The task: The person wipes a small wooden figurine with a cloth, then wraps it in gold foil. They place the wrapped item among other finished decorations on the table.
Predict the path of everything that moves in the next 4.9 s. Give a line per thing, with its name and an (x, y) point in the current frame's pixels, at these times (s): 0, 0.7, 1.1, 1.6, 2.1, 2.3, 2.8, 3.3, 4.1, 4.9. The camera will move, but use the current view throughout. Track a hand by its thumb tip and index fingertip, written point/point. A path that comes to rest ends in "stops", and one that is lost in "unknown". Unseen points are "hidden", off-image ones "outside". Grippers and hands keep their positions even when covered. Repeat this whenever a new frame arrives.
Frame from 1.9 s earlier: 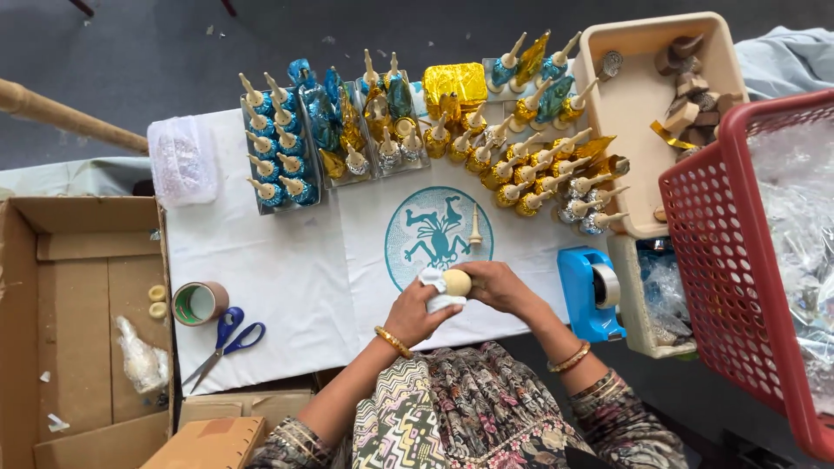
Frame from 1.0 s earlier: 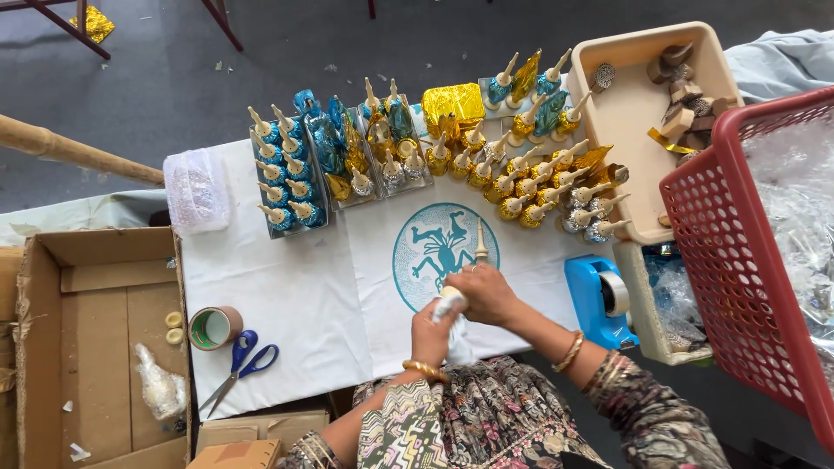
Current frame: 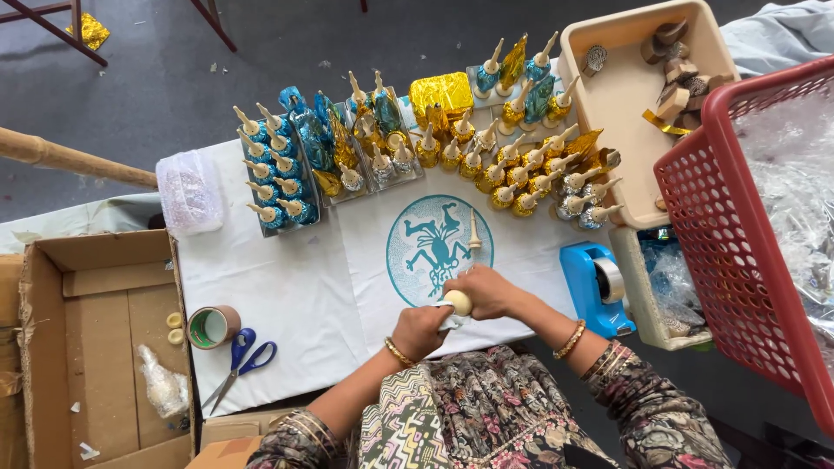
small wooden vase-shaped figurine: (457, 302) (434, 278) (411, 293) (415, 295) (427, 294) (424, 296) (407, 304) stops
white wiping cloth: (447, 320) (432, 310) (412, 333) (416, 335) (426, 335) (423, 338) (412, 347) stops
gold foil-wrapped figurine: (524, 206) (524, 206) (521, 204) (539, 213) (546, 220) (534, 212) (510, 220) (515, 219) (564, 230) (565, 227)
left hand: (453, 321)/(450, 308) (439, 291)/(438, 288) (406, 298)/(410, 300) (412, 303)/(414, 302) (424, 301)/(425, 298) (420, 304)/(421, 302) (404, 313)/(406, 312) (403, 318)/(406, 316) (409, 313)/(411, 312) (405, 312)/(406, 308)
right hand: (457, 310)/(448, 295) (454, 283)/(436, 263) (505, 215)/(536, 199) (524, 219)/(552, 212) (532, 225)/(561, 218) (522, 219)/(550, 211) (497, 228)/(521, 213) (501, 223)/(519, 208) (553, 237)/(570, 221) (516, 217)/(524, 203)

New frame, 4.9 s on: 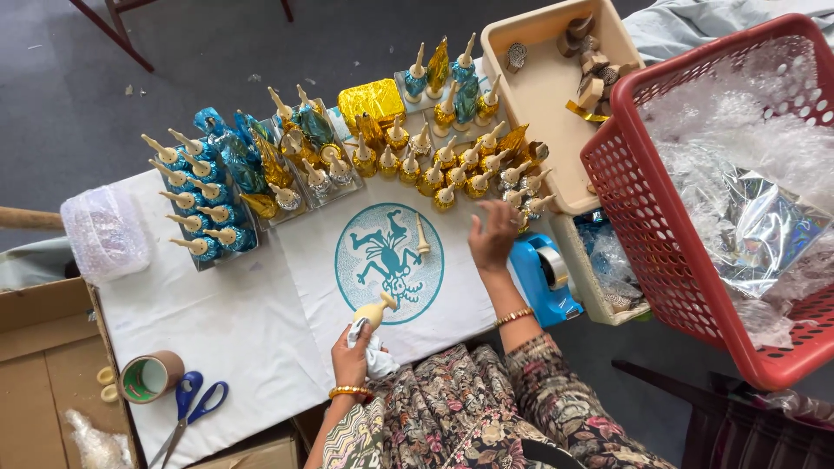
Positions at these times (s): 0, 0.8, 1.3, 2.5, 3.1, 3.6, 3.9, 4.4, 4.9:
gold foil-wrapped figurine: (519, 223) (519, 226) (519, 225) (470, 132) stops
gold foil-wrapped figurine: (444, 199) (444, 199) (444, 199) (444, 199) (444, 199) (449, 204) (479, 177) (500, 115) (489, 124)
right hand: (470, 218)/(476, 203) (528, 218)/(535, 213) (534, 216)/(541, 210) (473, 115)/(474, 109) (484, 108)/(488, 94) (450, 197)/(454, 192) (504, 157)/(504, 151) (510, 95)/(512, 94) (492, 115)/(496, 105)

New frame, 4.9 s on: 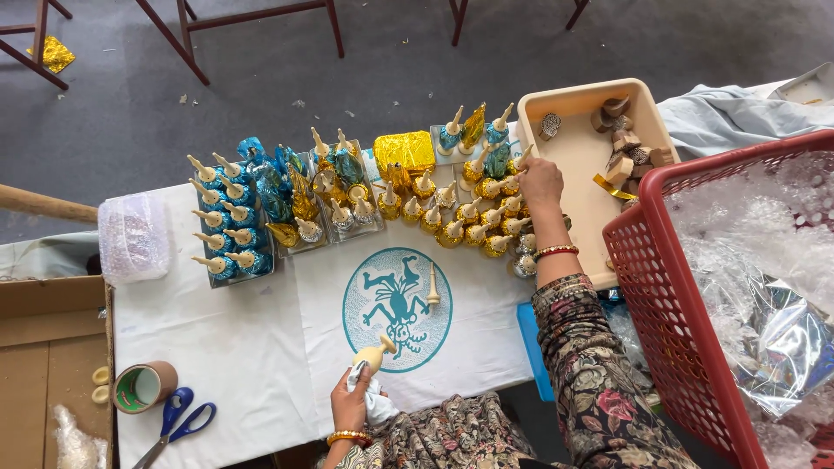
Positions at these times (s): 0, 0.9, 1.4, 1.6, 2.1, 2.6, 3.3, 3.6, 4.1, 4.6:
small wooden vase-shaped figurine: (370, 358) (367, 362) (367, 361) (367, 363) (364, 365) (366, 362) (393, 362) (421, 353) (426, 356) (415, 352)
white wiping cloth: (379, 405) (377, 409) (378, 409) (378, 410) (376, 412) (378, 409) (379, 408) (418, 380) (425, 382) (411, 377)
left hand: (368, 368)/(368, 365) (366, 371)/(367, 368) (365, 371)/(365, 367) (365, 372)/(366, 369) (363, 373)/(364, 371) (364, 372)/(366, 369) (369, 361)/(383, 368) (424, 377)/(416, 362) (422, 382)/(418, 363) (414, 377)/(410, 368)
right hand: (515, 176)/(520, 167) (501, 161)/(493, 167) (499, 158)/(493, 160) (479, 152)/(487, 131) (476, 145)/(477, 145) (500, 163)/(494, 163) (404, 394)/(384, 365) (420, 314)/(417, 334) (420, 319)/(421, 341) (403, 323)/(416, 344)

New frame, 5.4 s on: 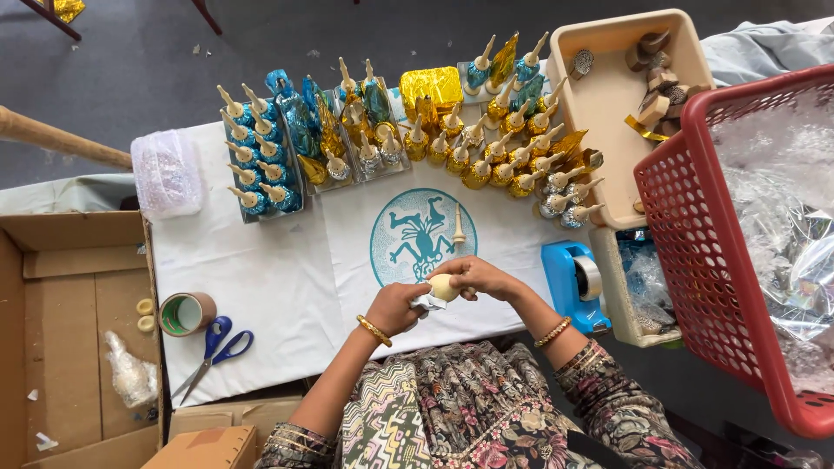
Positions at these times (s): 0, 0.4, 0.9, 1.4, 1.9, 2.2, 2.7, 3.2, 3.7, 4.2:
small wooden vase-shaped figurine: (443, 285) (478, 270) (494, 253) (508, 238) (508, 238) (508, 238) (508, 238) (510, 240) (488, 278) (409, 243)
white wiping cloth: (430, 302) (363, 308) (350, 289) (404, 244) (464, 241) (499, 356) (430, 317) (293, 281) (291, 290) (291, 290)
pointed wooden spire lid: (459, 228) (459, 228) (459, 228) (453, 220) (520, 276) (523, 259) (454, 236) (449, 243) (449, 243) (447, 234)
left hand: (427, 307)/(428, 292) (344, 313)/(349, 303) (353, 305)/(343, 276) (404, 254)/(407, 225) (451, 248)/(464, 234) (479, 347)/(494, 337) (410, 338)/(425, 325) (336, 304)/(310, 276) (514, 292)/(498, 261) (420, 253)/(413, 227)
right hand: (447, 272)/(431, 273) (467, 290)/(468, 266) (496, 252)/(490, 242) (439, 250)/(439, 229) (510, 291)/(508, 283) (515, 275)/(513, 265) (463, 268)/(457, 252) (517, 245)/(513, 228) (486, 268)/(473, 269) (432, 275)/(432, 245)

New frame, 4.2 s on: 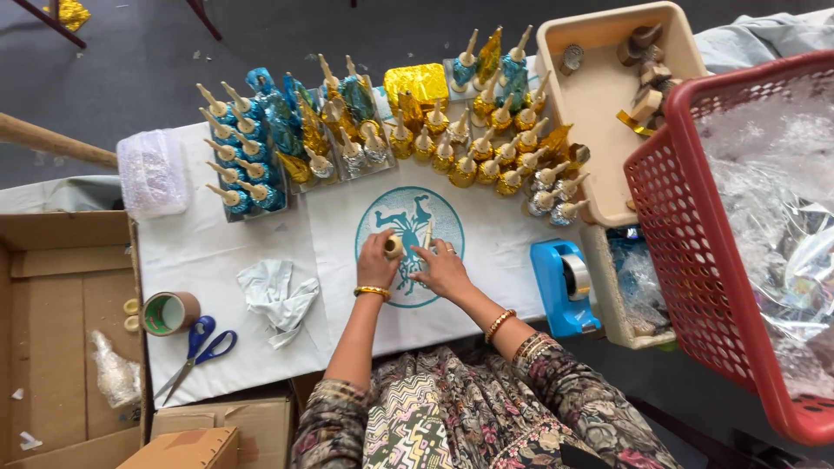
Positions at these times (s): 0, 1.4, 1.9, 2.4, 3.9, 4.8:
small wooden vase-shaped figurine: (392, 246) (388, 229) (401, 234) stops
pointed wooden spire lid: (429, 237) (409, 228) (419, 233) stops
left hand: (401, 257)/(393, 231) (392, 246)/(376, 211) (360, 320)/(337, 294) (372, 311)/(353, 287) (445, 312)/(443, 310) (484, 319)/(482, 316)
right hand: (413, 279)/(414, 249) (410, 232)/(408, 207) (450, 293)/(447, 271) (469, 298)/(463, 281) (623, 241)/(619, 228) (633, 252)/(649, 243)

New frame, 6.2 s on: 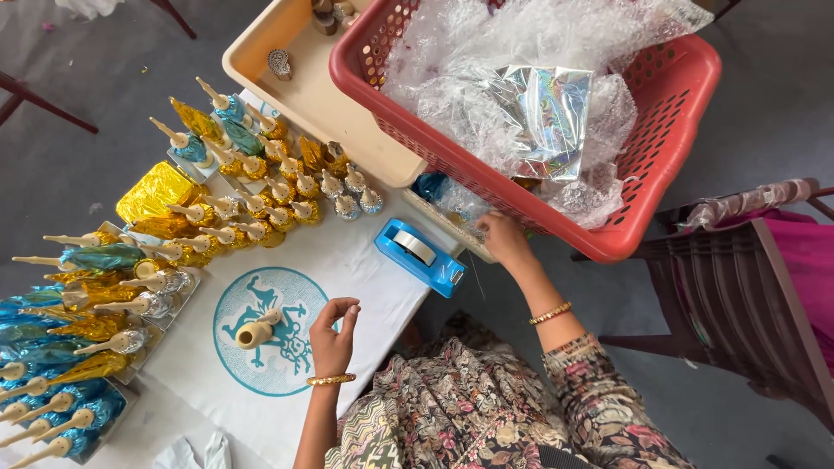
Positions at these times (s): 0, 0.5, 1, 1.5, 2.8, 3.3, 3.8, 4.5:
gold and silver foil sheet: hidden hidden hidden hidden (407, 277) (372, 293) (361, 300) (302, 376)
left hand: (355, 307)/(355, 303) (380, 315)/(379, 311) (380, 322)/(380, 317) (381, 329)/(380, 324) (386, 296)/(389, 289) (360, 322)/(366, 315) (352, 330)/(364, 323) (299, 418)/(294, 406)
right hand: (490, 231)/(479, 225) (487, 221)/(467, 197) (481, 212)/(460, 206) (466, 210)/(469, 206) (441, 245)/(434, 225) (460, 221)/(457, 202) (381, 320)/(373, 289) (343, 375)/(336, 384)

